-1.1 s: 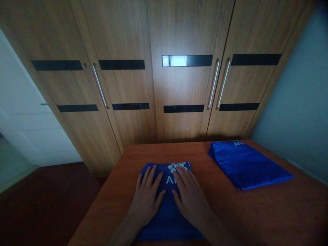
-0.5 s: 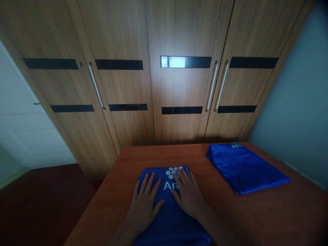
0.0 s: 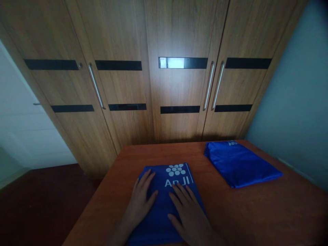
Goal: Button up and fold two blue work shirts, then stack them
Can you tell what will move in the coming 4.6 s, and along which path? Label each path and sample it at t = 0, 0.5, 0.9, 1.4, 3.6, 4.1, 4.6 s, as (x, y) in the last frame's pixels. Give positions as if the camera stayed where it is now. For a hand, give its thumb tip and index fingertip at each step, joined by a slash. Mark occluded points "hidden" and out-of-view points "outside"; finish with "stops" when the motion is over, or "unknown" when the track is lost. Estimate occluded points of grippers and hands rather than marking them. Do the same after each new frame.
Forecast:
folded blue work shirt with white logo: (165, 204) (179, 208) (180, 207) (185, 204) (242, 162) stops
left hand: (155, 191)/(156, 174) (137, 198)/(141, 190) (149, 201)/(151, 196) (159, 198)/(166, 188) (231, 169)/(226, 161) (221, 166)/(219, 159) (194, 169)/(192, 165)
right hand: (173, 215)/(169, 195) (199, 210)/(195, 190) (205, 201)/(203, 184) (210, 195)/(213, 181) (258, 154)/(258, 151) (255, 159)/(256, 154) (220, 165)/(225, 156)

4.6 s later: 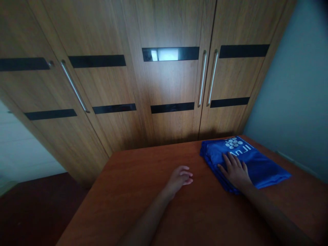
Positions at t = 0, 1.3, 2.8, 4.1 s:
left hand: (190, 175)/(188, 170) (171, 183)/(177, 179) stops
right hand: (219, 166)/(223, 156) (171, 177)/(166, 173) stops

